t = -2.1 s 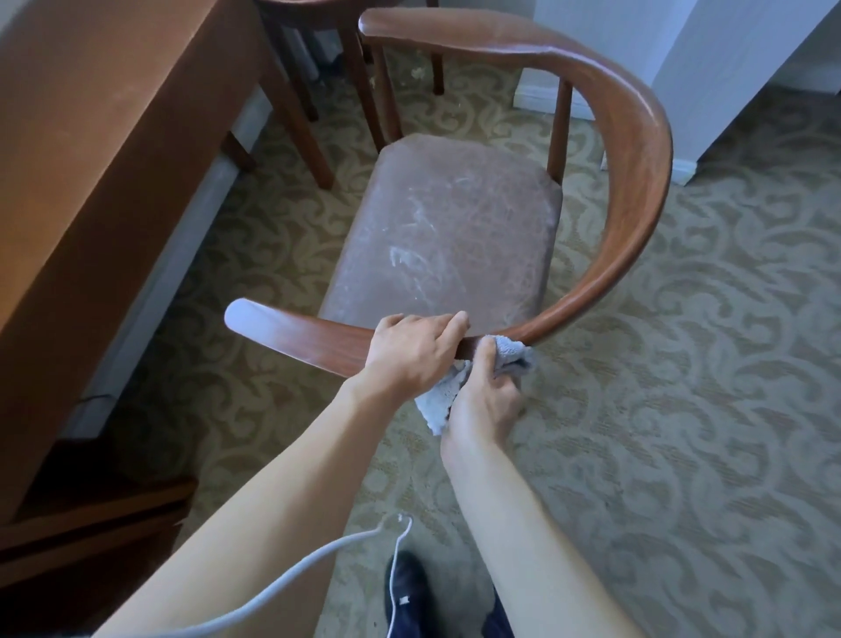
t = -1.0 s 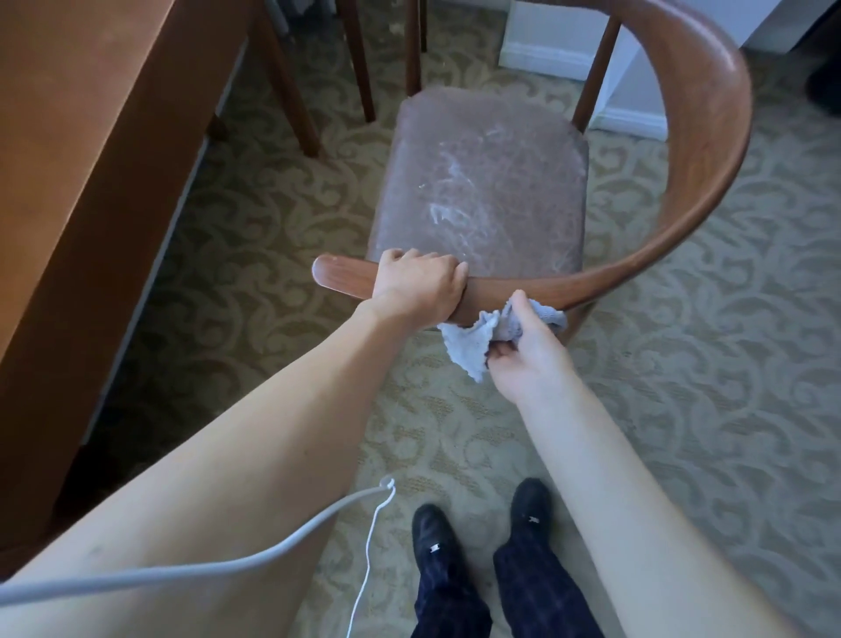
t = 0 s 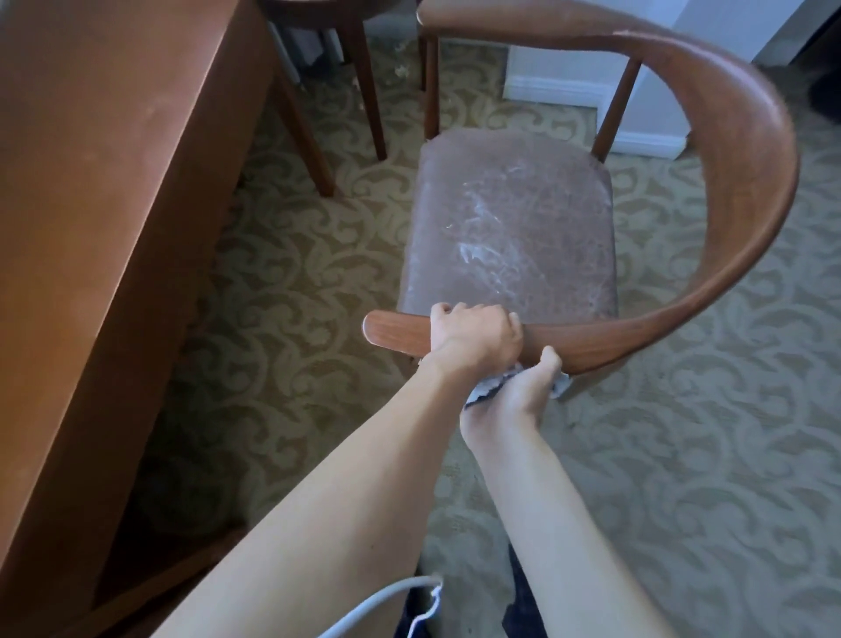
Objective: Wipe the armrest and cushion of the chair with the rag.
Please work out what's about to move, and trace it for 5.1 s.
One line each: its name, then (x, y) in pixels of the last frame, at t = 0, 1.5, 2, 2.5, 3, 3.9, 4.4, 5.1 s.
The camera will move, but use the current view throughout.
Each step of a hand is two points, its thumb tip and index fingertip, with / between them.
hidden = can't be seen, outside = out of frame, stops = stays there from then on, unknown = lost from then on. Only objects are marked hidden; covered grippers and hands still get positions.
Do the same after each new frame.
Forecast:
light blue-gray rag: (506, 383) (496, 354) (428, 329) (546, 341) (494, 339) (648, 311) (694, 276) (738, 258)
left hand: (502, 322)/(498, 340) (463, 281)/(446, 311) (400, 288)/(407, 304) (473, 322)/(483, 305) (448, 312)/(448, 301) (579, 299)/(563, 324) (592, 292)/(570, 323) (653, 266)/(637, 291)
right hand: (533, 338)/(494, 334) (431, 363)/(436, 327) (374, 359)/(378, 314) (487, 359)/(494, 332) (445, 360)/(438, 344) (582, 332)/(579, 318) (649, 298)/(637, 285) (680, 276)/(674, 251)

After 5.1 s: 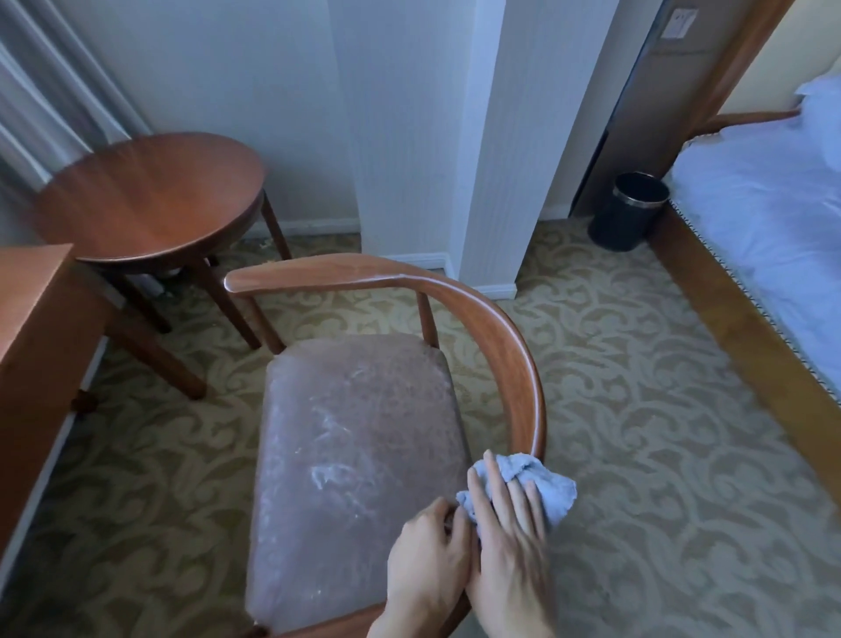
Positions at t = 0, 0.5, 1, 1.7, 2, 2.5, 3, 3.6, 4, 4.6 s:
light blue-gray rag: (522, 484) (524, 385) (411, 358) (345, 389) (346, 386) (352, 400) (344, 396) stops
left hand: (458, 505)/(452, 533) (467, 415)/(477, 414) (385, 363)/(397, 361) (335, 372)/(345, 389) (327, 351)/(349, 366) (319, 398)/(337, 384) (307, 387)/(320, 398) (323, 388)/(328, 395) (309, 354)/(335, 370) (332, 364)/(324, 340)
right hand: (478, 518)/(474, 481) (524, 421)/(496, 389) (423, 362)/(420, 326) (363, 378)/(368, 355) (367, 380)/(359, 366) (364, 373)/(363, 384) (362, 379)/(372, 391) (365, 390)/(357, 394) (377, 376)/(353, 387) (356, 378)/(344, 387)

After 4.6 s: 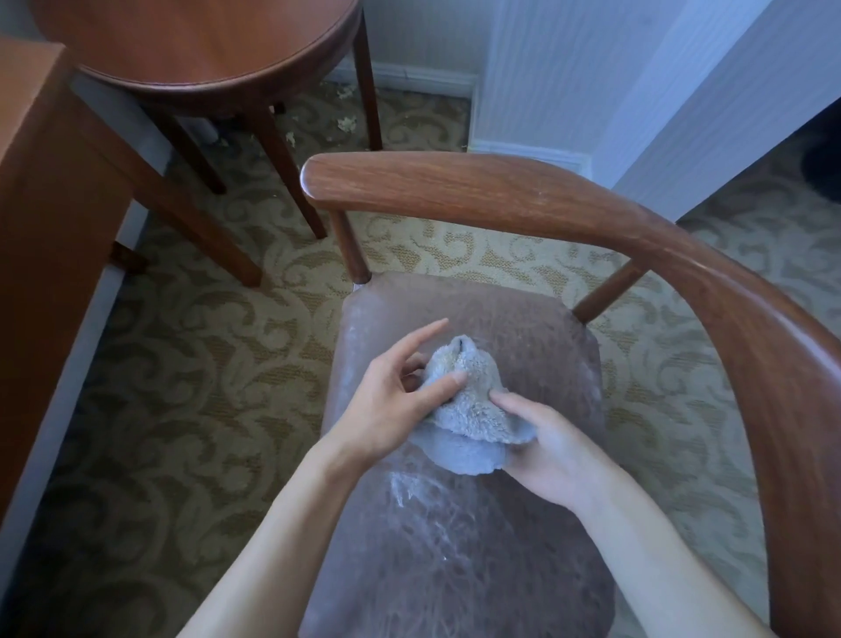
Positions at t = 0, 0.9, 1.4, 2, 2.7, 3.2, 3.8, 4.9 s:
light blue-gray rag: (469, 408) (518, 380) (501, 329) (501, 314) (374, 297) (518, 312) (564, 344) (390, 325)
left hand: (466, 375)/(455, 321) (429, 360)/(424, 339) (412, 365)/(394, 323) (393, 371)/(376, 333) (393, 373)/(371, 338) (392, 370)/(366, 332) (392, 369)/(365, 331) (392, 438)/(352, 398)
right hand: (489, 388)/(461, 387) (527, 358)/(537, 361) (467, 349)/(506, 314) (470, 329)/(499, 291) (363, 329)/(360, 289) (494, 324)/(514, 287) (538, 358)/(571, 333) (375, 361)/(375, 318)

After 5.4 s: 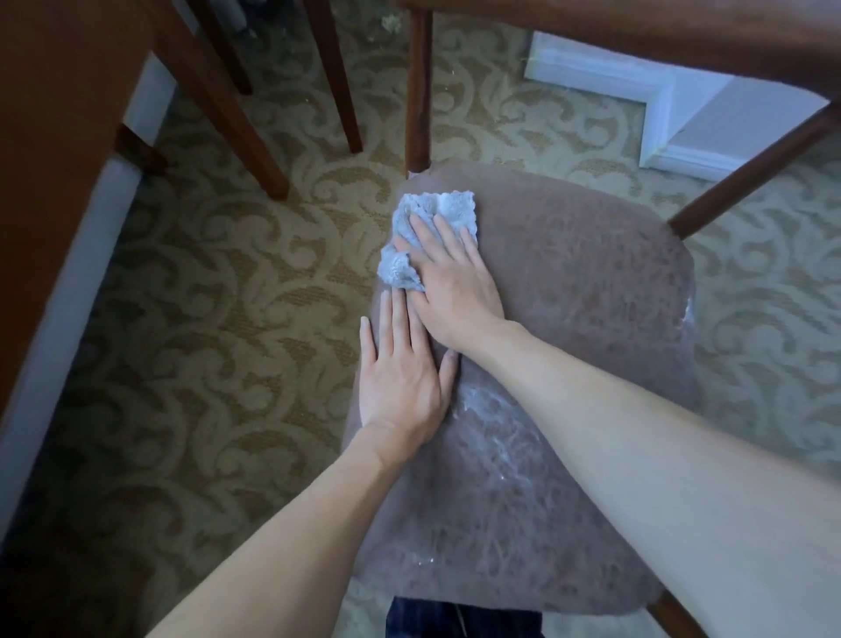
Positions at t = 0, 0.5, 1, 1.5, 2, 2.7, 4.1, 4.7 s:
light blue-gray rag: (427, 234) (608, 255) (670, 296) (600, 273) (478, 271) (478, 271) (435, 280) (580, 328)
left hand: (448, 345)/(405, 298) (449, 343)/(403, 295) (450, 343)/(404, 293) (450, 344)/(402, 294) (451, 345)/(404, 294) (451, 342)/(405, 291) (413, 352)/(393, 297) (428, 372)/(401, 316)
right hand: (411, 278)/(402, 230) (571, 273)/(605, 233) (645, 306)/(689, 281) (551, 291)/(584, 252) (448, 308)/(459, 255) (445, 310)/(461, 251) (418, 319)/(411, 266) (543, 356)/(574, 301)

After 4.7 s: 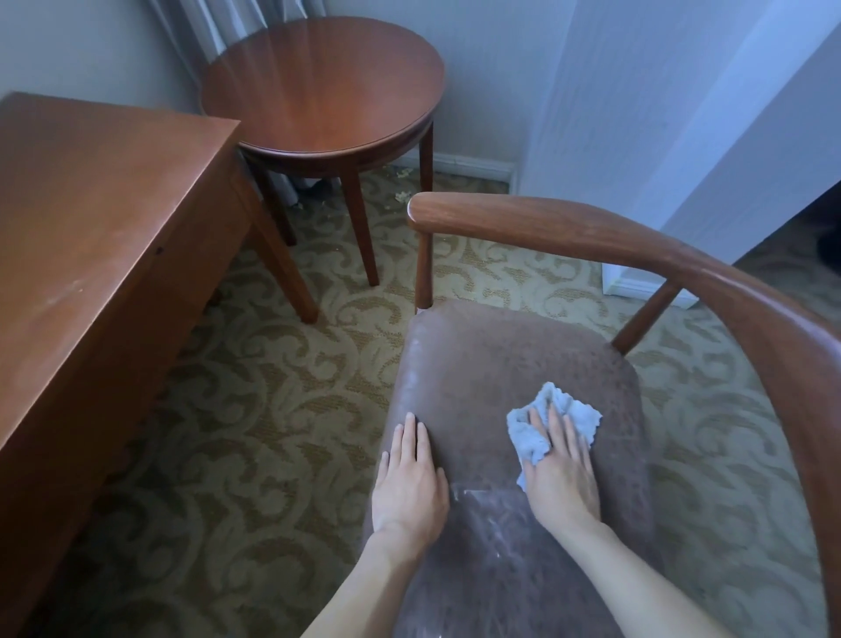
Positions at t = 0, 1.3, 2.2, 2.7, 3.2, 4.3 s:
light blue-gray rag: (551, 424) (593, 447) (480, 425) (416, 443) (497, 464) (604, 554)
left hand: (434, 460)/(413, 415) (445, 480)/(426, 433) (417, 483)/(418, 438) (381, 503)/(391, 500) (442, 513)/(438, 472) (436, 517)/(445, 481)
right hand: (525, 448)/(544, 402) (566, 472)/(580, 429) (453, 456)/(465, 411) (406, 489)/(391, 436) (480, 510)/(488, 448) (537, 571)/(603, 521)

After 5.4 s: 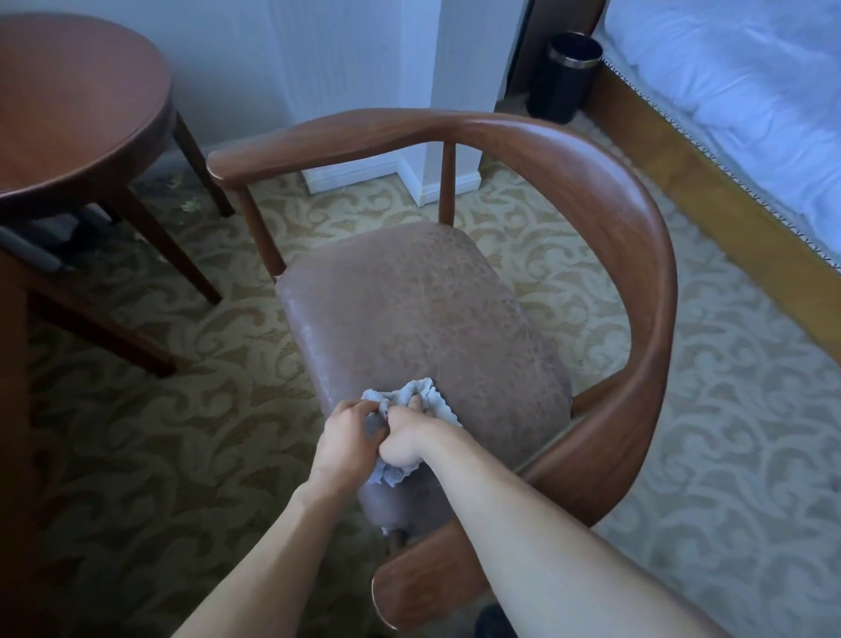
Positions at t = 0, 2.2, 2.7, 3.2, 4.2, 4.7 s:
light blue-gray rag: (409, 421) hidden hidden (438, 417) (394, 405) (428, 390)
left hand: (381, 425)/(383, 407) (392, 446)/(387, 429) (402, 453)/(397, 423) (427, 433)/(415, 397) (369, 424)/(362, 417) (423, 419)/(418, 410)

